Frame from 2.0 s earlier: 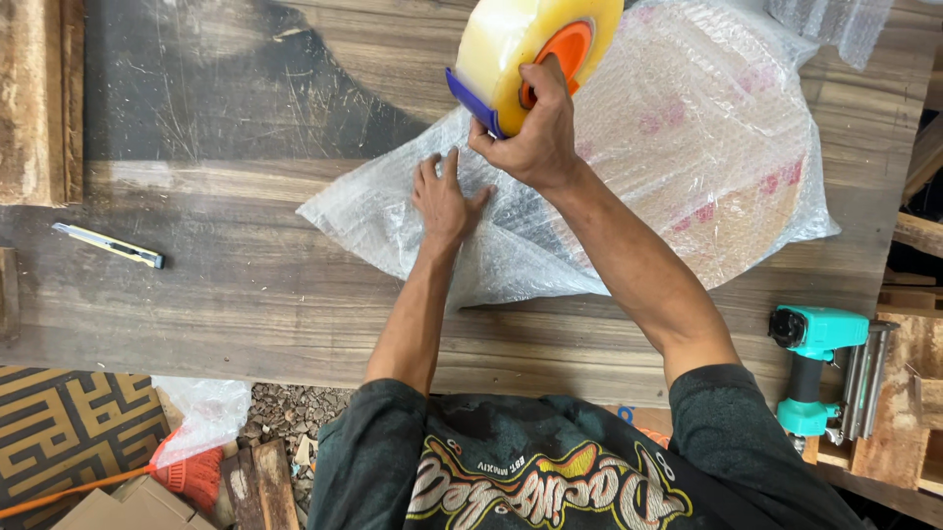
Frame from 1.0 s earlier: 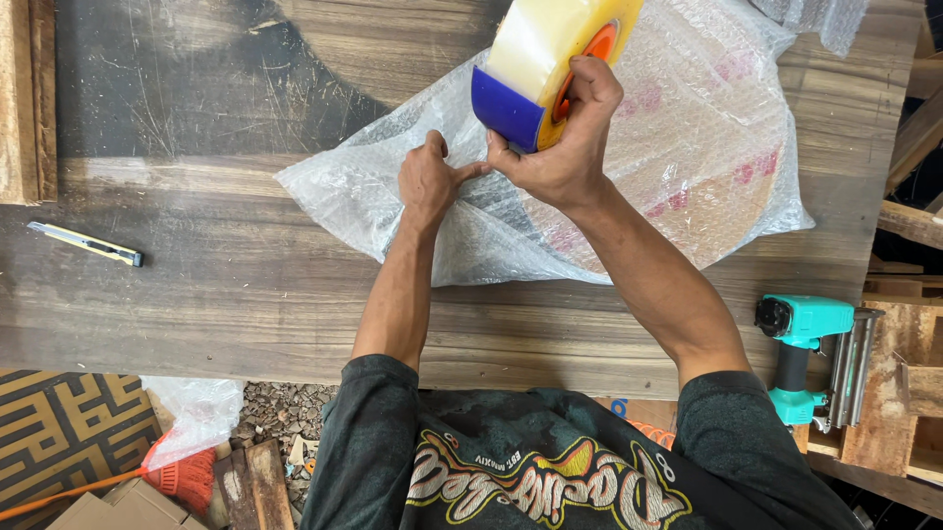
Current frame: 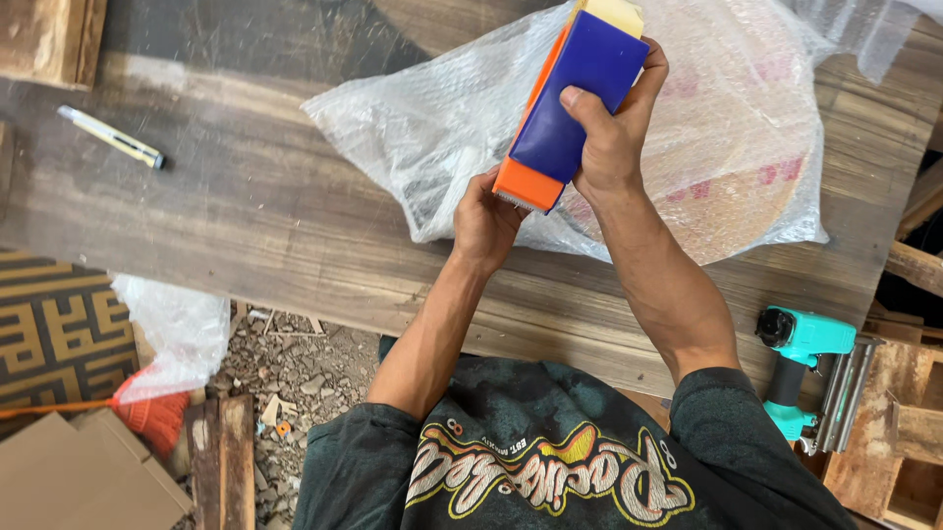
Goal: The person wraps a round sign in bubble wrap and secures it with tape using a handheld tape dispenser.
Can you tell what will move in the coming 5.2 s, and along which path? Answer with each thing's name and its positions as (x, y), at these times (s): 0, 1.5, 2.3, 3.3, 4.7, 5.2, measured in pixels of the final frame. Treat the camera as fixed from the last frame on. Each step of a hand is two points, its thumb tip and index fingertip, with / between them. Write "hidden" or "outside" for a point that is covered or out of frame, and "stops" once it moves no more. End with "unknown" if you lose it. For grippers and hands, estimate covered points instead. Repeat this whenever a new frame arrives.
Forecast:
orange and blue tape dispenser with tape roll: (578, 96) (501, 98) (476, 71) (480, 48) outside outside
left hand: (495, 175)/(516, 158) (408, 252)/(414, 248) (407, 225)/(387, 225) (456, 222)/(376, 158) (499, 221)/(454, 140) (455, 111)/(468, 125)
right hand: (569, 93)/(624, 49) (483, 83)/(553, 31) (450, 73)/(508, 18) (453, 63)/outside outside (414, 74)/outside

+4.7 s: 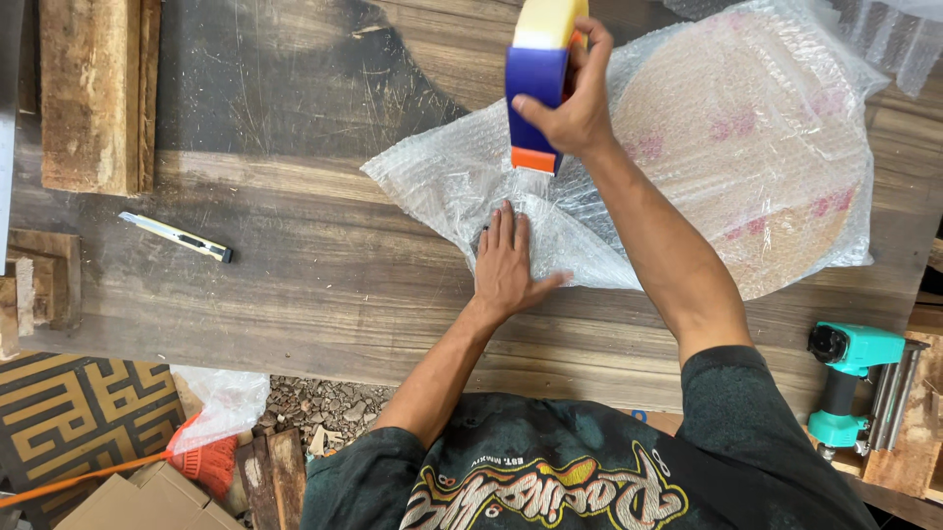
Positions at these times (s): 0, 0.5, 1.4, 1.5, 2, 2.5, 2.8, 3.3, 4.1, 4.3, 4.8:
orange and blue tape dispenser with tape roll: (545, 77) (524, 85) (599, 61) (606, 70) (600, 107) (710, 195) (791, 279) (824, 367) (754, 365) (767, 383) (753, 387)
left hand: (576, 286)/(521, 207) (519, 177)/(527, 185) (523, 190)/(497, 147) (540, 192)/(535, 173) (549, 228)/(535, 194) (552, 237)/(554, 199) (649, 279)/(658, 264) (728, 336)/(728, 334) (733, 320)/(732, 320) (732, 319)/(730, 317) (689, 299)/(689, 298)
right hand: (520, 90)/(576, 27) (489, 157)/(528, 93) (552, 90)/(651, 19) (561, 96)/(659, 29) (553, 141)/(639, 75) (677, 194)/(768, 174) (809, 276)/(855, 284) (869, 376)/(871, 390) (793, 375)/(792, 396) (789, 386)/(866, 402) (759, 401)/(761, 363)

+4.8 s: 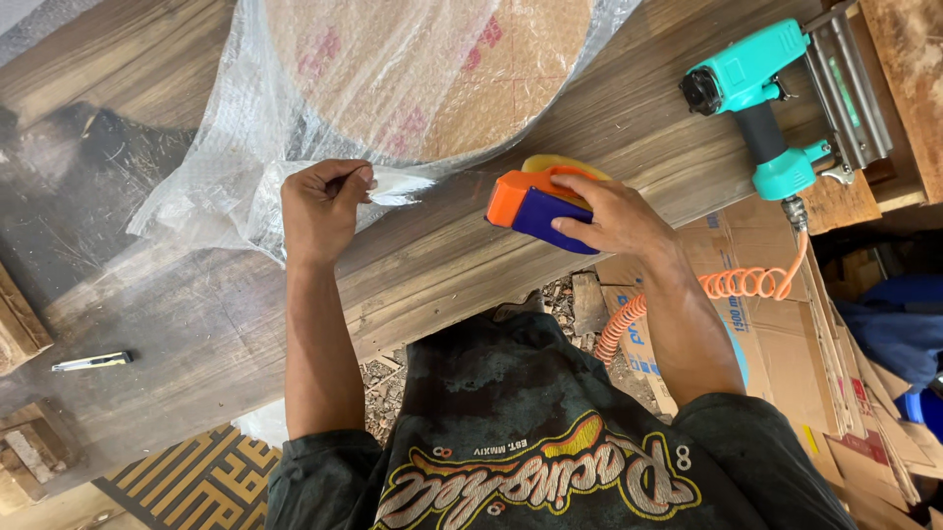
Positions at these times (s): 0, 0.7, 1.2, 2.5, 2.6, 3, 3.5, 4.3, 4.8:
orange and blue tape dispenser with tape roll: (551, 203) (522, 211) (494, 200) (494, 187) (493, 191) (494, 193) (533, 201) (567, 208) (566, 203)
left hand: (368, 170)/(372, 168) (270, 159)/(272, 155) (267, 147)/(265, 140) (416, 162)/(407, 113) (423, 162)/(419, 117) (426, 164)/(417, 120) (424, 160)/(413, 119) (490, 177)/(495, 164) (498, 165)/(491, 164)
right hand: (559, 214)/(549, 173) (503, 231)/(516, 177) (457, 208)/(482, 156) (451, 189)/(487, 150) (453, 189)/(489, 150) (459, 205)/(487, 159) (515, 234)/(520, 169) (538, 231)/(557, 179) (531, 217)/(554, 172)

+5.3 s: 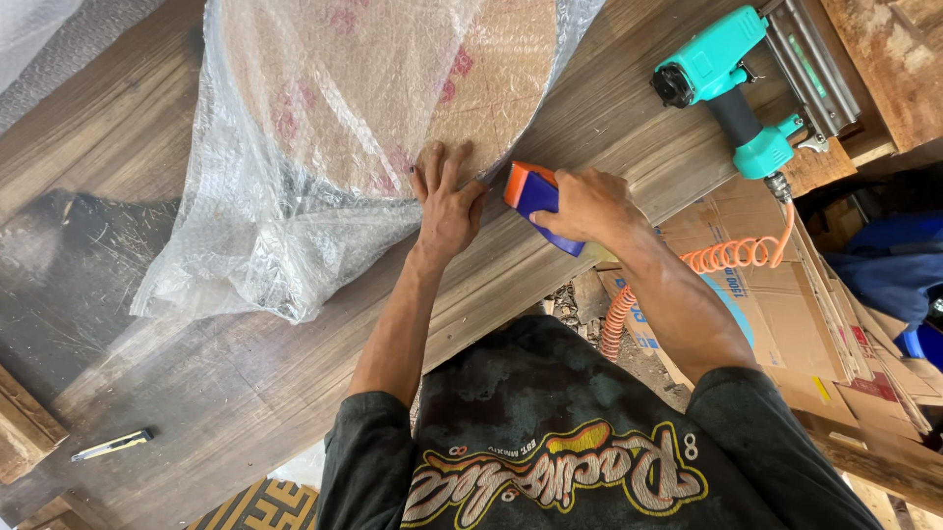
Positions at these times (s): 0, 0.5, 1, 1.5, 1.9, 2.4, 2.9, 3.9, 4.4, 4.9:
orange and blue tape dispenser with tape roll: (560, 209) (609, 180) (595, 189) stops
round sign in bubble wrap: (371, 88) (371, 88) (371, 88) (380, 83) (381, 77) (384, 74) (381, 86) (377, 103) (314, 149) (293, 163)
left hand: (487, 197)/(484, 193) (475, 206)/(488, 192) (463, 181)/(471, 141) (466, 203)/(459, 126) (459, 201)/(452, 119) (467, 207)/(446, 123) (375, 235)/(316, 200) (298, 263)/(262, 244) (300, 325)/(265, 321) (319, 334)/(278, 341)
right hand: (533, 219)/(560, 194) (557, 185)/(592, 149) (498, 212)/(504, 162) (482, 187)/(475, 140) (487, 185)/(478, 139) (482, 188)/(473, 138) (462, 220)/(457, 158) (327, 255)/(355, 242) (333, 311)/(346, 292) (350, 269)/(355, 228)

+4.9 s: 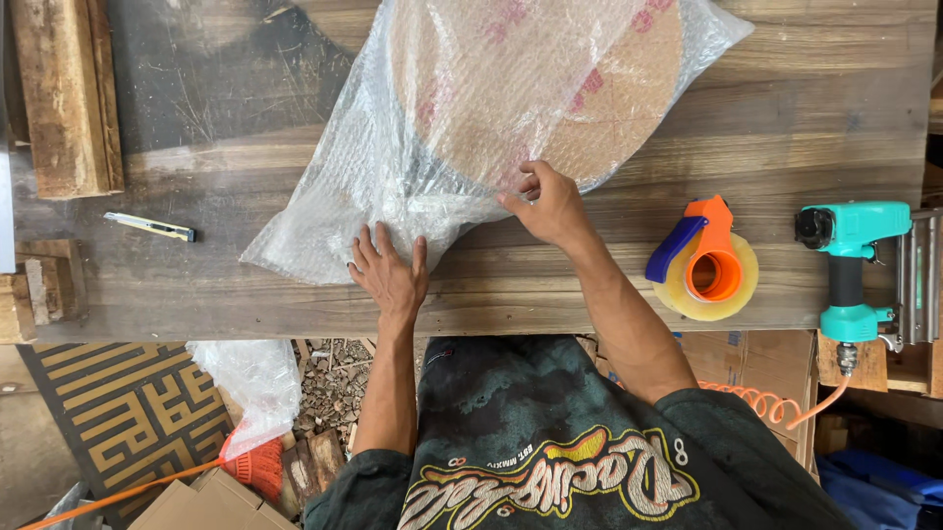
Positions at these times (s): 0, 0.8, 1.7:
round sign in bubble wrap: (519, 88) (510, 98) (494, 119)
left hand: (424, 239)/(381, 223) (325, 231)/(265, 229) (307, 246)/(291, 232)
right hand: (500, 200)/(520, 171) (428, 267)/(434, 240) (345, 301)/(345, 254)

